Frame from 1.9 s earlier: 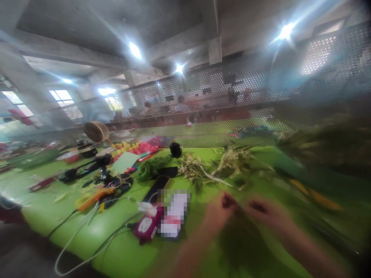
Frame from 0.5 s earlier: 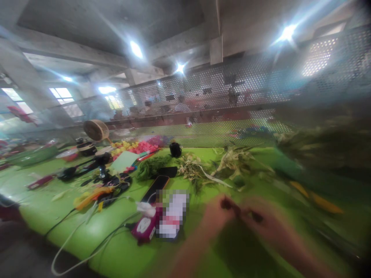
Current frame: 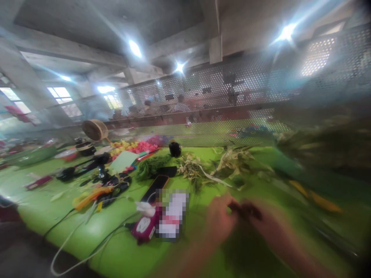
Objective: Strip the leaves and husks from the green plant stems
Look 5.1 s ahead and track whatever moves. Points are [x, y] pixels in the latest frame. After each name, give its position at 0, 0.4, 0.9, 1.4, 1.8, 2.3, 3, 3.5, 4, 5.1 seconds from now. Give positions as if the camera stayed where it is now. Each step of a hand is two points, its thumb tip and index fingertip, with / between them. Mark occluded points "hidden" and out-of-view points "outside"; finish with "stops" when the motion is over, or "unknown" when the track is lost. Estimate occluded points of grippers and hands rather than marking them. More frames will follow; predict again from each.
green plant sprig with pale husks: [237, 210] [237, 210] [239, 208] [239, 207] [239, 209] [240, 206] [239, 207] [240, 205] [241, 206] [243, 198]
left hand: [235, 212]/[241, 209] [234, 208]/[241, 207] [239, 206]/[241, 207] [236, 206]/[239, 206] [231, 202]/[229, 203] [234, 200]/[225, 204] [233, 198]/[229, 202] [244, 206]/[238, 207] [242, 210]/[239, 204] [239, 213]/[242, 210]

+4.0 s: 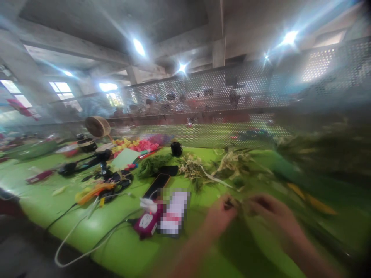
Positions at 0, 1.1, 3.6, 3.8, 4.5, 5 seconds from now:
green plant sprig with pale husks: [241, 205] [243, 198] [237, 201] [239, 200] [227, 193] [237, 199]
yellow-handled scissors: hidden hidden hidden [280, 229] [260, 214] [245, 203]
left hand: [242, 209]/[239, 204] [239, 212]/[242, 209] [241, 218]/[237, 195] [241, 218]/[238, 194] [229, 200]/[230, 191] [233, 205]/[239, 205]
right hand: [248, 202]/[247, 203] [256, 197]/[255, 191] unknown

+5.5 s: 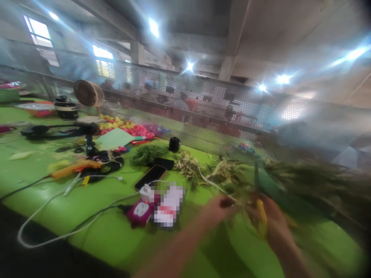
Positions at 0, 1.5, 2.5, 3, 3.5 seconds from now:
green plant sprig with pale husks: [241, 202] [233, 200] [234, 200] [235, 204] [237, 208]
left hand: [239, 208]/[237, 205] [236, 203]/[233, 198] [233, 203]/[233, 197] [239, 208]/[232, 202] [234, 206]/[231, 206]

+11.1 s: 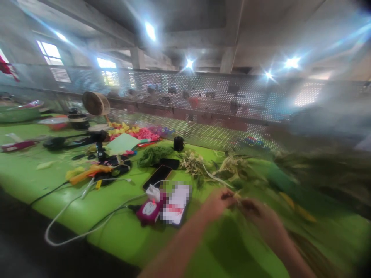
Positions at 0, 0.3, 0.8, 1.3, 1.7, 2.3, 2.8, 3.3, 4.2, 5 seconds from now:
green plant sprig with pale husks: [237, 199] [241, 200] [242, 204] [249, 196] [243, 192] [243, 193] [245, 196] stops
left hand: [240, 199]/[238, 201] [241, 198]/[239, 200] [244, 206]/[239, 205] [248, 214]/[242, 206] [242, 206]/[237, 201] [242, 206]/[237, 200] [243, 211]/[238, 205] [240, 206]/[238, 207] [242, 211]/[239, 207] [240, 214]/[238, 205]
right hand: [240, 208]/[238, 206] [243, 207]/[240, 208] [242, 212]/[238, 211] [251, 203]/[248, 197] [250, 206]/[246, 205] [245, 211]/[242, 207] [246, 207]/[242, 206] [246, 209]/[242, 208] [246, 209]/[244, 210] [246, 208]/[243, 206]

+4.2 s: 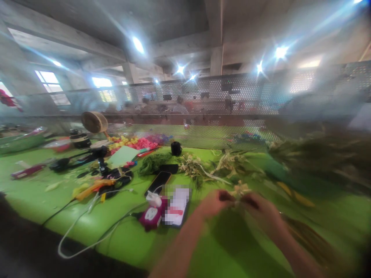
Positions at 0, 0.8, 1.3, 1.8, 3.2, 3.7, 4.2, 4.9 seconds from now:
green plant sprig with pale husks: [240, 193] [241, 192] [241, 191] [239, 191] [231, 189] [227, 186] [223, 184] [228, 186]
left hand: [237, 205]/[236, 202] [238, 209]/[236, 200] [239, 207]/[236, 199] [238, 204]/[237, 197] [235, 198]/[234, 197] [231, 193]/[231, 193] [230, 191]/[229, 185] [237, 197]/[237, 191]
right hand: [242, 203]/[241, 204] [241, 201]/[239, 200] [243, 206]/[239, 201] [244, 204]/[238, 202] [243, 202]/[239, 203] [248, 196]/[249, 201] [241, 197]/[240, 204] [240, 198]/[237, 201]

